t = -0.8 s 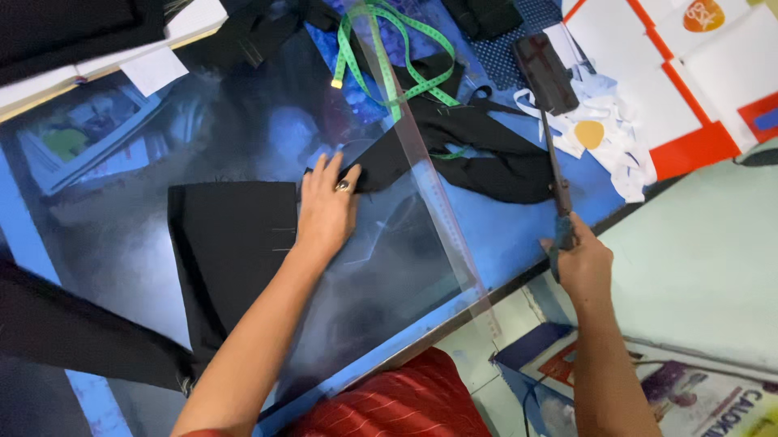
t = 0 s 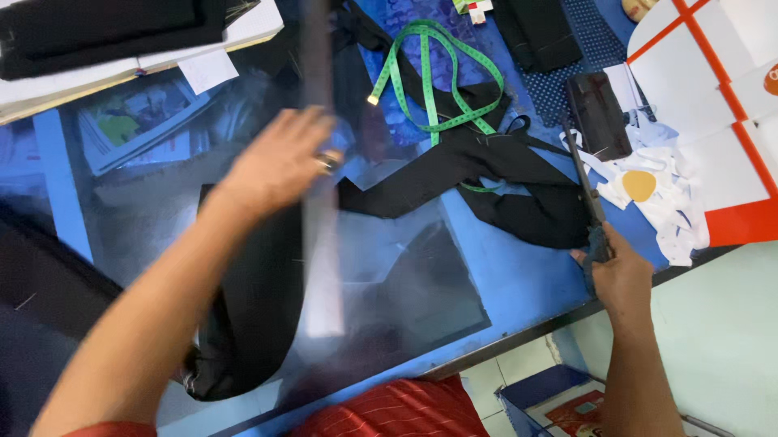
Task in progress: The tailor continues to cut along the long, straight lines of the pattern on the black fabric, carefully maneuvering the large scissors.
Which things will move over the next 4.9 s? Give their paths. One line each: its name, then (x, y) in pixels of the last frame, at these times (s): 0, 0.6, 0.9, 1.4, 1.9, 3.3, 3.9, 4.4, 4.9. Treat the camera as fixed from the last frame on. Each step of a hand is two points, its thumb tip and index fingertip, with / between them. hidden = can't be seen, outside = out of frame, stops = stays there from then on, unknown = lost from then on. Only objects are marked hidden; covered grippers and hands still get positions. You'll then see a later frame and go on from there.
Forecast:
large tailor's scissors: (592, 212) (535, 235) (562, 216) (573, 203) (557, 182) (569, 225) stops
long clear ruler: (320, 170) (222, 141) (222, 141) (222, 141) (222, 141) (222, 141) (222, 141) (222, 141) (236, 136)
green measuring tape: (440, 85) (440, 85) (440, 85) (440, 85) (440, 85) (555, 189) (482, 190) stops
black fabric offcut: (486, 176) (486, 176) (470, 191) (244, 152) (349, 157) hidden (320, 98) (284, 99) (111, 211)
large chalk-marked black fabric: (49, 279) (49, 279) (49, 279) (49, 279) (49, 279) (49, 279) (49, 279) outside outside
left hand: (323, 173)/(332, 165) (344, 134)/(352, 131) (476, 171)/(481, 165) (165, 124)/(196, 123) (355, 175)/(348, 162) unknown
right hand: (574, 261)/(607, 229) (523, 290)/(549, 253) (546, 273)/(575, 241) (553, 252)/(589, 223) (546, 245)/(569, 214) (689, 134)/(670, 127) (489, 149)/(485, 117) (300, 148)/(303, 128) (289, 217)/(293, 189)

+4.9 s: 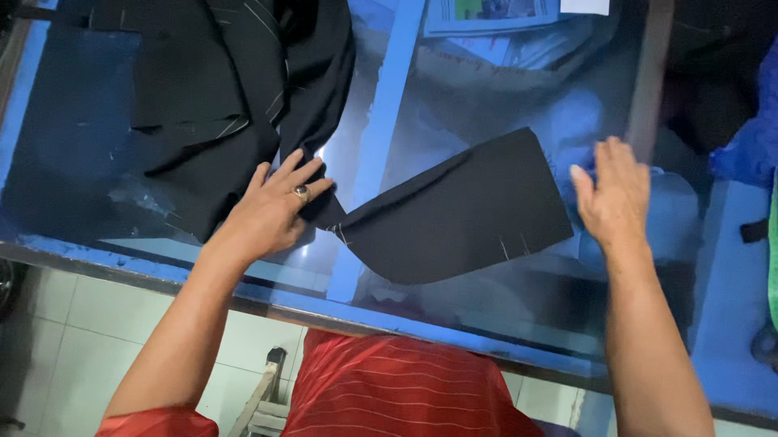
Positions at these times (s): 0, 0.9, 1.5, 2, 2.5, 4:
long clear ruler: (650, 79) (682, 129) stops
rounded black fabric piece: (462, 212) (466, 207) (473, 224) (488, 236) (490, 239) (550, 273)
large chalk-marked black fabric: (231, 103) (238, 130) (232, 130) (251, 129) (226, 99) (263, 282)
left hand: (293, 225)/(328, 189) (331, 192)/(338, 160) (303, 168)/(316, 130) (381, 169)/(374, 165) (370, 171)/(368, 170) (469, 289)/(439, 283)
right hand: (573, 174)/(594, 151) (505, 224)/(533, 201) (501, 257)/(552, 230) (393, 226)/(405, 185) (390, 225)/(406, 181) (505, 216)/(491, 181)

